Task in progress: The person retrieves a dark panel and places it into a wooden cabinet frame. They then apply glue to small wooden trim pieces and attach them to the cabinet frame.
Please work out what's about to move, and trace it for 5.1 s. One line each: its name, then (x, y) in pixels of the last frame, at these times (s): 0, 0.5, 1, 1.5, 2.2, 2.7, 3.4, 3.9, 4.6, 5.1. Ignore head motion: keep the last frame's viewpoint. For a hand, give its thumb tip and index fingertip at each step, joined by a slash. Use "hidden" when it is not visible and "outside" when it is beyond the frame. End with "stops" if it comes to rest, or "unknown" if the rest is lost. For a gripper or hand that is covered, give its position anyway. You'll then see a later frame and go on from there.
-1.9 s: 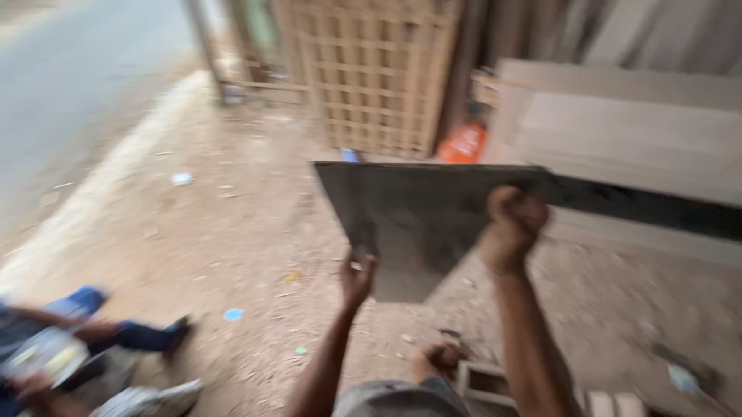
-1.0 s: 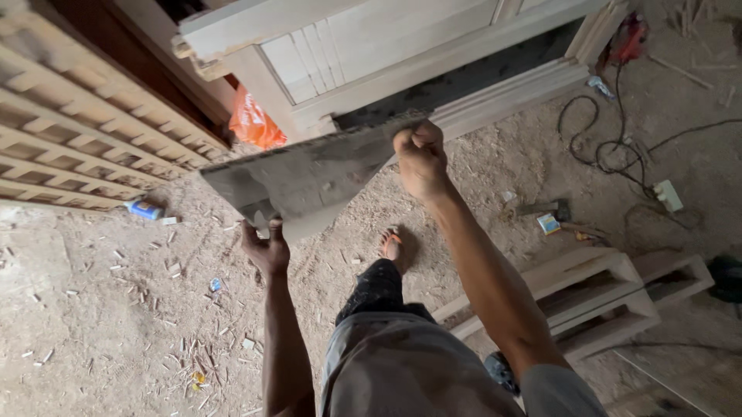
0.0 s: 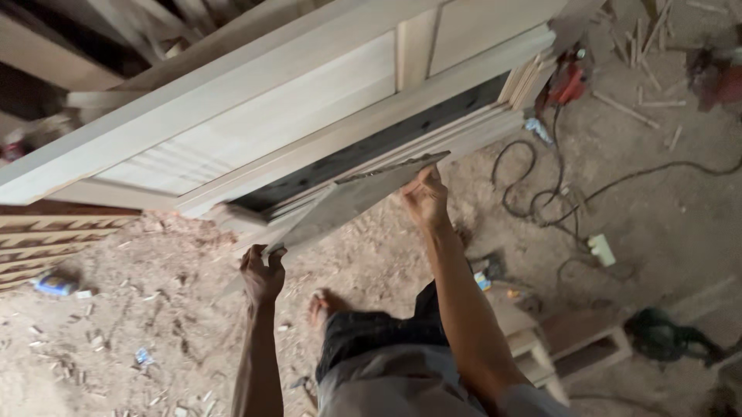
dark glass pane: (342, 203) (432, 150) (394, 164) (394, 171) (375, 173) (367, 176) (373, 166) (373, 163) (371, 165) (365, 168)
dark glass pane: (342, 203) (444, 128) (407, 150) (408, 157) (382, 167) (366, 175) (364, 170) (361, 173) (342, 178) (335, 186)
left hand: (280, 243)/(270, 244) (382, 176)/(378, 179) (419, 147)/(415, 151) (427, 146)/(426, 149) (362, 191)/(347, 174) (332, 197)/(333, 191) (341, 174)/(343, 172) (341, 172)/(342, 170) (351, 165)/(349, 162) (353, 170)/(349, 165)
right hand: (429, 168)/(420, 148) (513, 100)/(504, 97) (564, 91)/(551, 97) (457, 105)/(457, 105) (403, 154)/(402, 150) (407, 152)/(397, 146) (407, 149)/(403, 136) (401, 147)/(403, 141) (408, 146)/(402, 138) (406, 151)/(399, 143)

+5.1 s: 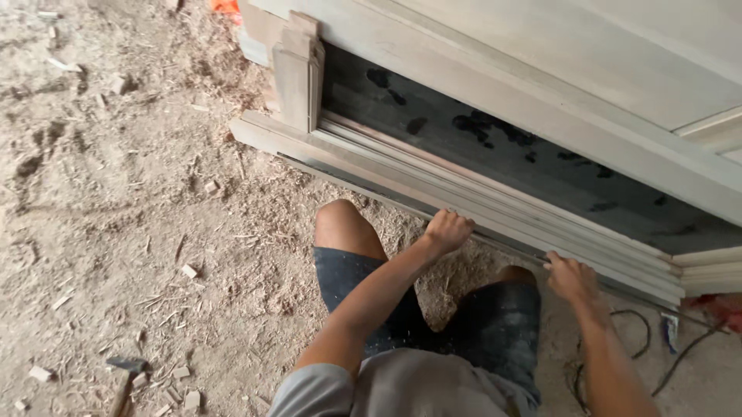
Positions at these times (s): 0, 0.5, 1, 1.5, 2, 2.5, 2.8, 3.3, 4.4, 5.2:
dark glass pane: (481, 237) (479, 243) (480, 251) (477, 249) (486, 249) (514, 206) (504, 207) (501, 206) (508, 176) (492, 192)
dark glass pane: (481, 237) (482, 246) (486, 257) (485, 254) stops
left hand: (473, 227)/(471, 216) (455, 248)/(459, 230) (444, 247)/(451, 232) (443, 257)/(442, 249) (466, 243)/(476, 231) (507, 186)/(518, 178) (494, 189)/(493, 182) (486, 178)/(493, 167) (269, 41)/(281, 16) (280, 70)/(246, 19)
right hand: (547, 268)/(545, 252) (529, 270)/(527, 258) (528, 278)/(528, 268) (527, 283)/(527, 270) (560, 276)/(560, 275) (603, 230)/(601, 233) (569, 220)/(574, 219) (532, 209)/(552, 218) (596, 210)/(617, 217) (552, 197)/(570, 203)

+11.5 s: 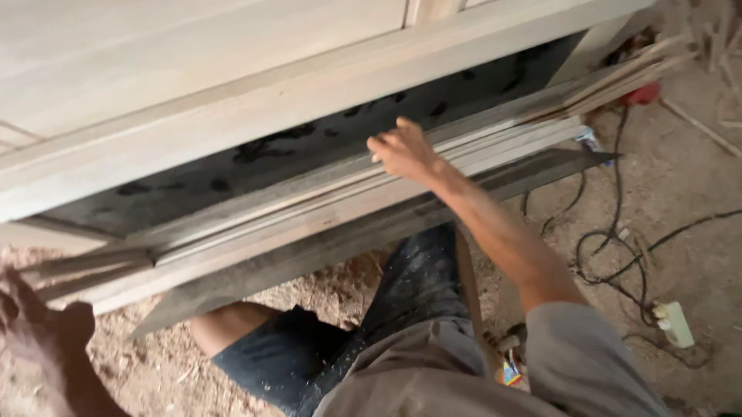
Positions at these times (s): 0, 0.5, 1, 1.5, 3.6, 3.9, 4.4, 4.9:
dark glass pane: (354, 168) (338, 176) (343, 161) (341, 146) stops
dark glass pane: (377, 228) (377, 228) (377, 228) (377, 228) (354, 211) (353, 215) (358, 200) (343, 196)
open-sided wooden frame: (365, 197) (356, 205) (349, 213) (335, 227) (357, 196) (343, 205) (355, 231) (341, 231)
left hand: (66, 312)/outside (68, 306)/(20, 258) (67, 282)/(3, 240) (57, 303)/outside (73, 317)/(24, 275) (63, 325)/(2, 275) (55, 325)/outside (119, 280)/outside
right hand: (378, 151)/(377, 151) (378, 157)/(385, 155) (366, 149)/(368, 141) (338, 167)/(336, 138) (385, 202)/(383, 196) (374, 203)/(382, 200) (414, 173)/(425, 166) (402, 167)/(418, 164)

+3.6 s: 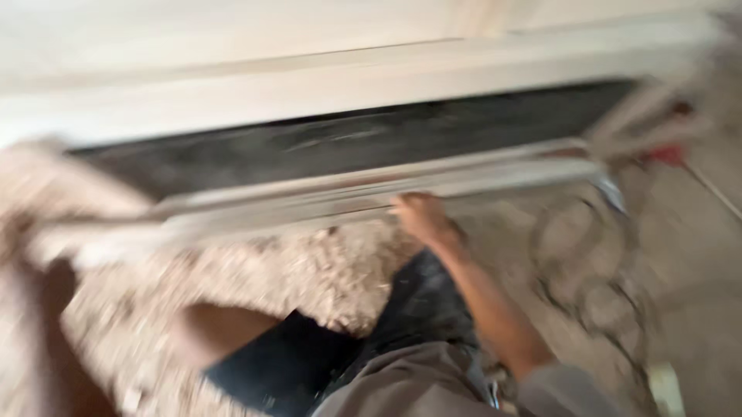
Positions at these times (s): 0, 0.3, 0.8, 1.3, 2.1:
dark glass pane: (359, 211) (358, 215) (365, 200) (351, 194) (352, 192)
open-sided wooden frame: (365, 197) (351, 201) (358, 229) (344, 226) (347, 227)
left hand: (61, 259)/(23, 207) (49, 265)/(1, 202) (41, 264)/outside (114, 232)/outside (112, 212)/outside
right hand: (392, 207)/(391, 201) (381, 205)/(390, 203) (427, 182)/(439, 178) (416, 174)/(432, 174) (414, 178)/(429, 174)

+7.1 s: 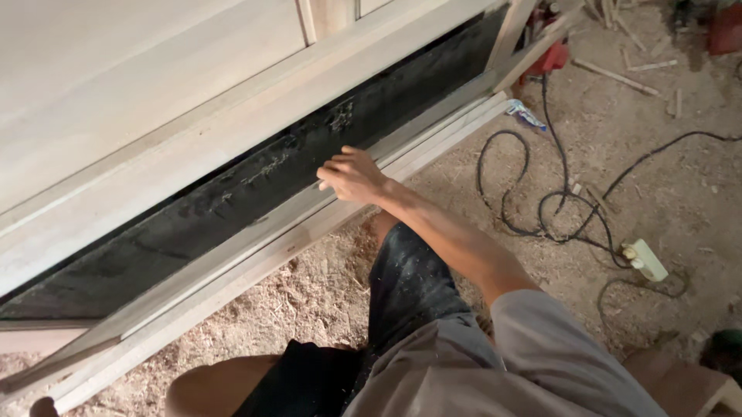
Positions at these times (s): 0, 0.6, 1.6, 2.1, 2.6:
dark glass pane: (307, 206) (308, 207) (307, 169) stops
open-sided wooden frame: hidden hidden (285, 251) (302, 223) (330, 213)
right hand: (328, 180)/(326, 182) (328, 183)/(330, 185) (452, 210)/(454, 215) (500, 225)/(487, 225) (496, 208)/(481, 204)

